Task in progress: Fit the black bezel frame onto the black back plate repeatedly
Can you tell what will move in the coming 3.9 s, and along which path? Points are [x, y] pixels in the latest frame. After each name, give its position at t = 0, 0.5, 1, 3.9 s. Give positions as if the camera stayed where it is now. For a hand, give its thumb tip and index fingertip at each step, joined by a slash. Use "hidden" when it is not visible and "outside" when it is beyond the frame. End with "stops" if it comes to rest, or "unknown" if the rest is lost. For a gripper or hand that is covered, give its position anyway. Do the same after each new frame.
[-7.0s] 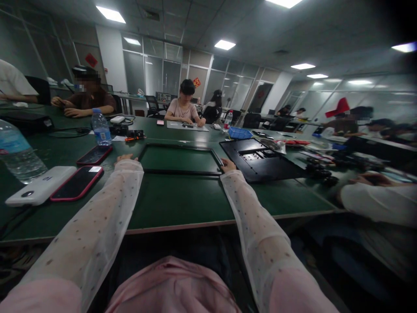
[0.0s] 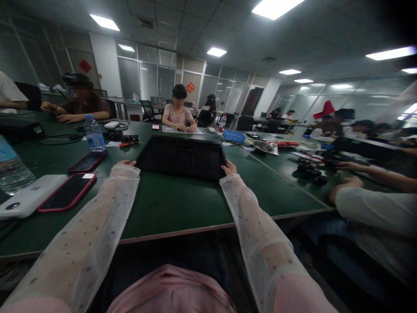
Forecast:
black bezel frame: [182, 157] [225, 156] [253, 160] [184, 162]
black back plate: [182, 157] [225, 156] [253, 160] [254, 162]
left hand: [136, 162]/[132, 162] [135, 163]/[132, 163] [135, 163]/[130, 162] [158, 176]/[154, 174]
right hand: [221, 166]/[222, 159] [243, 170]/[252, 167] [261, 177]/[277, 178] [225, 170]/[224, 165]

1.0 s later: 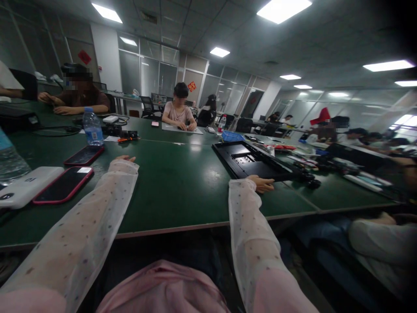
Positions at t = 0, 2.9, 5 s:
black bezel frame: [251, 162] [183, 161] hidden
black back plate: [251, 162] [251, 163] [186, 157]
left hand: [134, 159]/[128, 158] [156, 173]/[152, 171] unknown
right hand: [258, 179]/[273, 180] [223, 170]/[222, 165] [223, 159]/[223, 159]

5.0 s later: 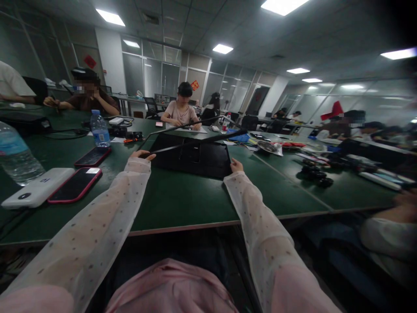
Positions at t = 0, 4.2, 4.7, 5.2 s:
black back plate: [191, 156] [181, 156] stops
right hand: [229, 157]/[229, 157] [223, 165]/[222, 158] stops

